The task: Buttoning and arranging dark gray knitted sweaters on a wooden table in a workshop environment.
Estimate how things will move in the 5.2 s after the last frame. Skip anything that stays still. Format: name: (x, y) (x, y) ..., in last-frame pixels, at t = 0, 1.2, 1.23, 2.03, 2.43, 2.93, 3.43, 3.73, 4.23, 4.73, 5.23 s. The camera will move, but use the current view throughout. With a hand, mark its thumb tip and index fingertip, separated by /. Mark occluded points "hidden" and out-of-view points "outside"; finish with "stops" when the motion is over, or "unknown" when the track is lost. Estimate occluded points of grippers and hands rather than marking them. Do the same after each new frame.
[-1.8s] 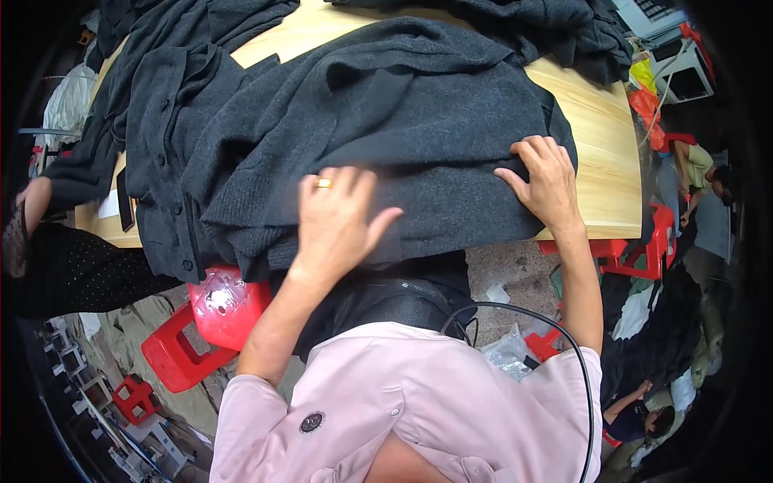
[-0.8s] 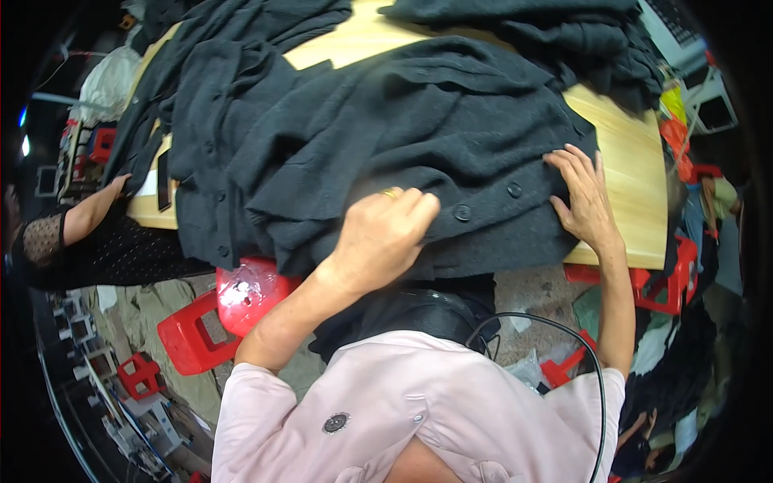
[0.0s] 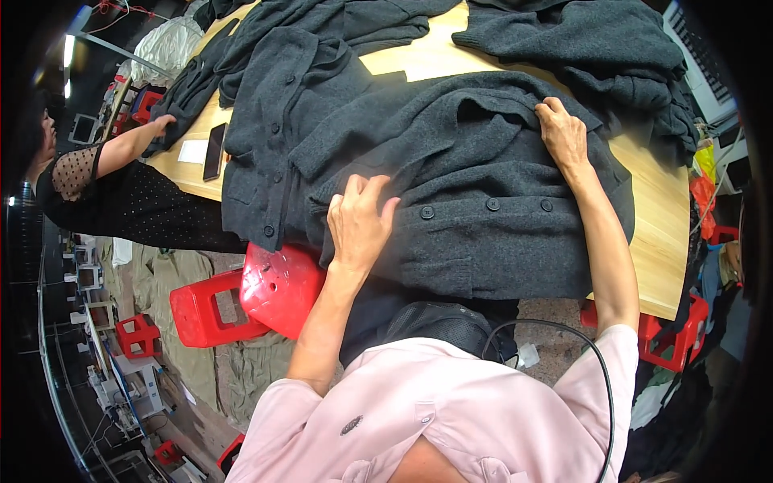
dark gray buttoned cardigan: (471, 191) (484, 187) (486, 190) (493, 192) (482, 186) (483, 187) (482, 185) (482, 186) (480, 190) (483, 188) (485, 185)
left hand: (390, 198)/(383, 179) (386, 171)/(388, 158) (387, 171)/(388, 157) (405, 174)/(409, 166) (406, 165)/(411, 159) (412, 173)/(412, 170) (412, 192)/(413, 178) (415, 196)/(411, 183) (399, 183)/(403, 179) (432, 198)/(433, 185) (464, 188)/(465, 181)
right hand: (537, 115)/(537, 107) (604, 200)/(616, 184) (605, 201)/(619, 185) (421, 226)/(415, 205) (416, 193)/(407, 175) (423, 192)/(418, 185) (422, 193)/(422, 188) (427, 189)/(430, 190) (422, 186)/(426, 190) (456, 210)/(456, 196) (473, 210)/(468, 198)

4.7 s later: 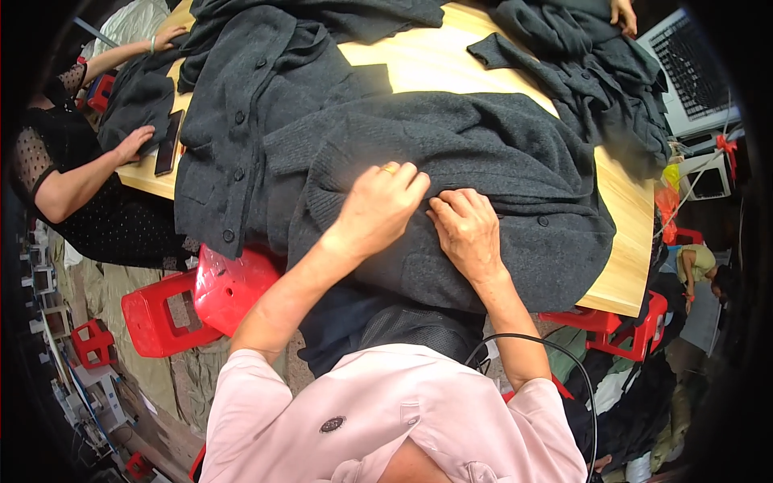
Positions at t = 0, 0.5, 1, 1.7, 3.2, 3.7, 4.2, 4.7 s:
dark gray buttoned cardigan: (465, 193) (466, 190) (472, 185) (463, 185) (471, 194) (483, 195) (481, 198) (479, 187)
left hand: (410, 201)/(414, 188) (444, 193)/(446, 185) (440, 199)/(439, 192) (435, 194)/(436, 190) (424, 206)/(429, 200) (489, 199)/(497, 192) (491, 201)/(489, 196) (488, 201)/(490, 196)
right hand: (435, 215)/(436, 200) (451, 215)/(447, 203) (448, 216)/(449, 204) (456, 198)/(461, 207) (487, 216)/(492, 212) (490, 229)/(490, 217) (499, 229)/(502, 221) (507, 217)/(508, 209)

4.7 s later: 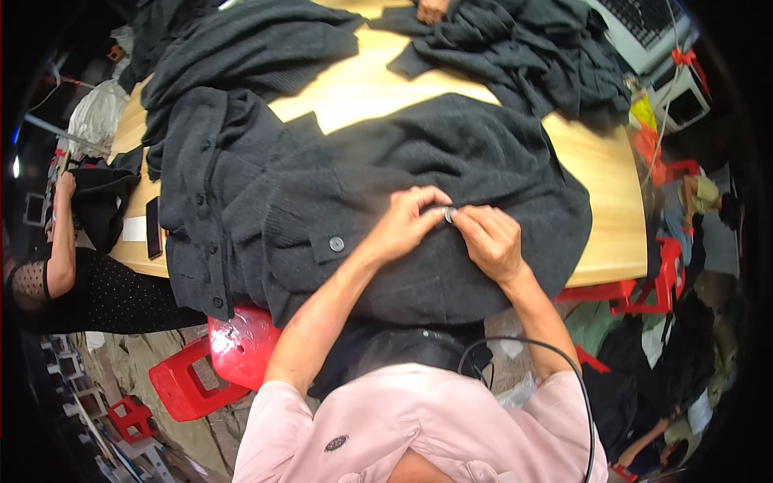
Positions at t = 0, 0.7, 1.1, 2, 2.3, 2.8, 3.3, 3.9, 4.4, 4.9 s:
dark gray buttoned cardigan: (429, 203) (428, 204) (424, 208) (417, 213) (423, 213) (440, 209) (442, 212) (444, 216) (422, 215) (421, 214)
left hand: (443, 214)/(445, 207) (448, 228)/(447, 215) (445, 227)/(443, 209) (434, 222)/(435, 214) (426, 219)/(437, 210) (471, 217)/(472, 216) (484, 207)/(479, 204) (488, 215)/(478, 206) (482, 221)/(484, 213) (485, 218)/(482, 214)
right hand: (463, 224)/(459, 217) (462, 222)/(463, 226) (458, 222)/(455, 222) (454, 219)/(457, 223) (464, 224)/(467, 223) (490, 239)/(491, 222) (494, 231)/(493, 223) (498, 232)/(501, 227) stops

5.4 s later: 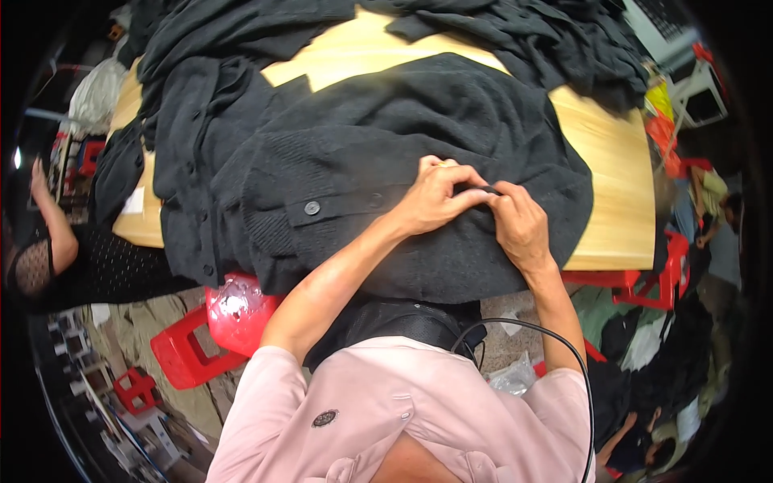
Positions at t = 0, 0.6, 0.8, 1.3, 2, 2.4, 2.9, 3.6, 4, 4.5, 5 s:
dark gray buttoned cardigan: (420, 179) (405, 183) (405, 180) (402, 185) (420, 178) (416, 170) (294, 242) (189, 185) (203, 176) (226, 175) (164, 205)
left hand: (485, 202)/(482, 192) (484, 213)/(483, 196) (483, 210)/(480, 193) (482, 206)/(472, 199) (484, 231)/(494, 193) (495, 242)/(495, 174) (433, 318)/(388, 240) (230, 218)/(194, 198) (223, 194)/(177, 178) (281, 202)/(222, 157) (206, 263)/(207, 188)
right hand: (493, 201)/(500, 203) (494, 206)/(493, 188) (493, 207)/(493, 191) (496, 203)/(496, 193) (532, 182)/(552, 171) (534, 131)/(539, 120) outside (219, 98)/(206, 54) (251, 108)/(296, 57) (274, 124)/(300, 121) (196, 253)/(196, 174)

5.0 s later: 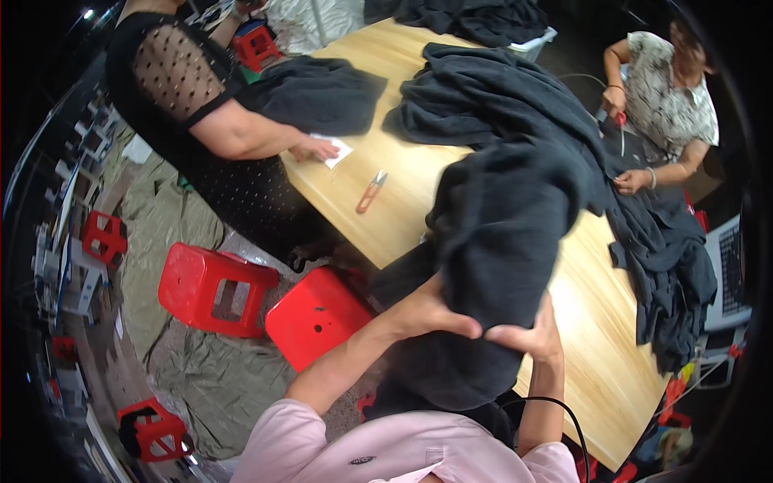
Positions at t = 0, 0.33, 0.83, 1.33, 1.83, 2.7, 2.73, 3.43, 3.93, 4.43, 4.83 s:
dark gray buttoned cardigan: (489, 266) (404, 273) (405, 215) (440, 61) (380, 95) stops
left hand: (477, 340)/(469, 255) (452, 341)/(456, 289) (419, 268)/(399, 221) (479, 10)/(459, 9) (415, 128)/(389, 96) (478, 199)/(476, 161) (484, 209)/(481, 171) (494, 218)/(488, 193) stops
right hand: (492, 334)/(504, 256) (387, 379)/(387, 267) (468, 251)/(451, 229) (403, 121)/(411, 116) (528, 134)/(543, 91) (554, 133)/(563, 141) (554, 135)/(563, 143) (528, 213)/(541, 194) (509, 247)/(521, 227) unknown

